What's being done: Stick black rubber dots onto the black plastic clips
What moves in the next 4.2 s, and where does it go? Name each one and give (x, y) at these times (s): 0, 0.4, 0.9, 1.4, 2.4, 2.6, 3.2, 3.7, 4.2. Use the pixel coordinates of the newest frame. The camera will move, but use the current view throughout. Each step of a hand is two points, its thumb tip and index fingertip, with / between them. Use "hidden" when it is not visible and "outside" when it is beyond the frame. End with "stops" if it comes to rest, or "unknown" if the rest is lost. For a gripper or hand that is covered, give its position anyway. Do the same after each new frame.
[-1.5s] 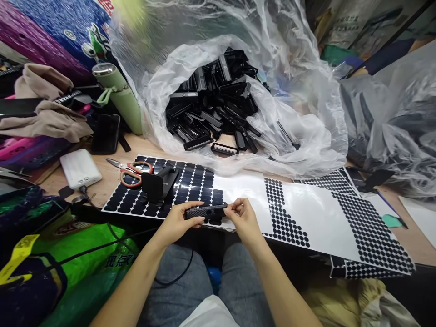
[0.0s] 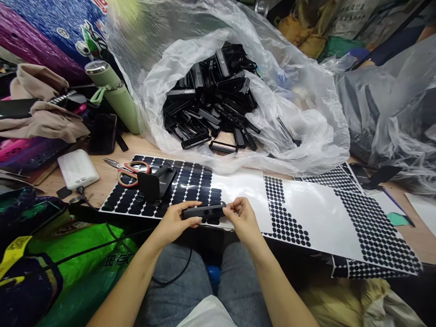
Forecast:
sheet of large black adhesive pads: (176, 191) (176, 191) (176, 191) (176, 191) (176, 191) (179, 192) (174, 191) (170, 190) (164, 195)
black phone stand: (155, 184) (155, 184) (155, 184) (155, 184) (155, 184) (157, 176) (123, 177) (116, 186) (116, 186)
red-handled scissors: (128, 171) (128, 171) (128, 171) (128, 171) (128, 171) (123, 169) (101, 187) (107, 165) (107, 165)
left hand: (202, 218)/(201, 203) (202, 218)/(202, 203) (202, 217)/(202, 203) (202, 217)/(201, 203) (205, 217)/(197, 197) (165, 186)/(135, 172) (142, 175)/(87, 166) (200, 218)/(201, 196) (191, 206)/(202, 188)
right hand: (226, 208)/(234, 205) (225, 208)/(234, 206) (224, 207)/(231, 207) (223, 206)/(230, 206) (258, 196)/(263, 191) (240, 210)/(248, 195) (214, 224)/(207, 216) (262, 192)/(267, 188) (237, 218)/(225, 196)

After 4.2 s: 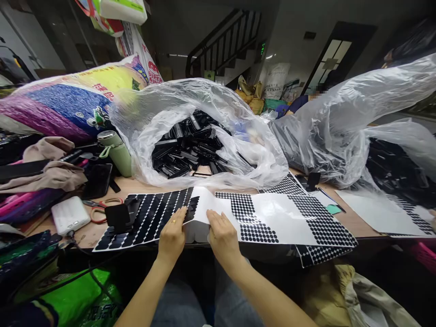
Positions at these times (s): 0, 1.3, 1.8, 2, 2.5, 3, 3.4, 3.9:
black plastic clip: (180, 175) (180, 175) (180, 175) (180, 175) (180, 174) (202, 185) (220, 224) (214, 229)
sheet of large black adhesive pads: (158, 219) (195, 219) (201, 218) (205, 217) (207, 213) (207, 209) stops
black phone stand: (122, 215) (122, 215) (160, 210) (183, 207) (211, 200) stops
left hand: (181, 222)/(188, 207) (240, 237)/(248, 223) (169, 213)/(141, 203) (192, 209)/(169, 197) (191, 178)/(190, 175) (203, 188)/(203, 189) (223, 228)/(220, 219) (220, 233)/(219, 222)
right hand: (215, 225)/(204, 209) (235, 201)/(239, 194) (239, 199)/(240, 194) (242, 198)/(242, 194) (244, 194)/(239, 193) (261, 202)/(260, 204) (255, 209)/(257, 211) (223, 223)/(224, 226)

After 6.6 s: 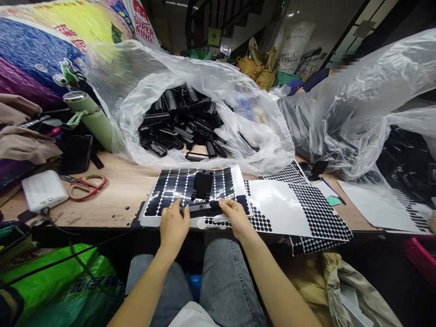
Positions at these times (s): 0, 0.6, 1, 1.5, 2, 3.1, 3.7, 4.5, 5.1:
black plastic clip: (204, 209) (202, 214) (206, 218) (206, 219) (207, 221) hidden hidden hidden hidden
black plastic clip: (198, 156) (198, 156) (198, 156) (198, 156) (198, 156) (197, 156) (207, 216) (208, 228) (210, 230)
left hand: (188, 206)/(183, 198) (197, 212)/(194, 204) (201, 216)/(198, 207) (203, 218)/(200, 209) (203, 219)/(199, 209) (196, 157)/(198, 156) (213, 204)/(209, 212) (222, 214)/(215, 222) (223, 215)/(219, 223)
right hand: (220, 200)/(221, 205) (224, 212)/(223, 216) (227, 213)/(227, 218) (228, 214)/(229, 221) (228, 215)/(229, 223) (236, 211)/(236, 217) (224, 216)/(224, 223) (216, 227)/(217, 238) (219, 227)/(219, 237)

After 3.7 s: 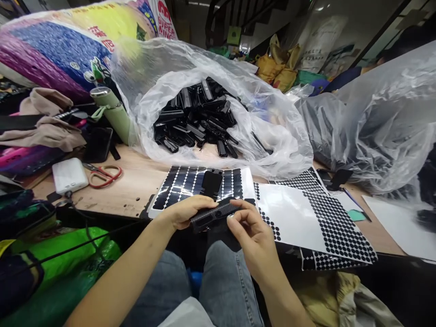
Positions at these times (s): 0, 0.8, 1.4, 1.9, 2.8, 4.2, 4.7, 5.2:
black plastic clip: (213, 216) (212, 228) (215, 231) (222, 227) (219, 230) hidden hidden hidden
left hand: (220, 204)/(216, 212) (228, 215)/(221, 223) (229, 216)/(224, 224) (228, 216)/(221, 224) (231, 217)/(224, 224) unknown
right hand: (231, 218)/(230, 226) (221, 229)/(222, 240) (225, 229)/(224, 239) (265, 207)/(266, 212) (236, 222)/(234, 230) (232, 230)/(233, 234) (215, 226)/(219, 230) unknown

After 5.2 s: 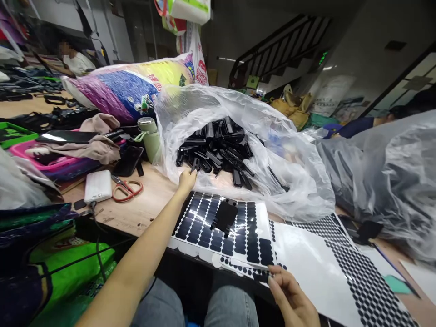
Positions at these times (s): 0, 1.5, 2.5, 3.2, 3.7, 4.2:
black plastic clip: (195, 166) (246, 276) (243, 267) (243, 271) (106, 190) hidden
left hand: (199, 174)/(199, 175) (244, 263)/(241, 277) (240, 254)/(239, 268) (247, 256)/(245, 270) (109, 211)/(110, 212) (122, 211)/(98, 184)

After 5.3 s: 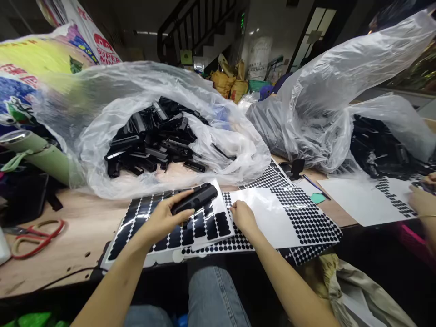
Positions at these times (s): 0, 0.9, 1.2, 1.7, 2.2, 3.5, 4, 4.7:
black plastic clip: (195, 200) (191, 248) (197, 244) (190, 241) (189, 243) (180, 250) (180, 248) (212, 256)
left hand: (193, 209)/(193, 189) (194, 257)/(197, 236) (194, 255)/(197, 236) (185, 254)/(187, 234) (187, 257)/(190, 235) (185, 258)/(190, 237) (185, 256)/(190, 236) (207, 268)/(211, 245)
right hand: (232, 206)/(232, 208) (202, 241)/(202, 247) (216, 220)/(220, 218) (220, 220)/(227, 217) (206, 231)/(208, 234) (184, 248)/(184, 256) (184, 247)/(188, 247) (222, 240)/(223, 238)

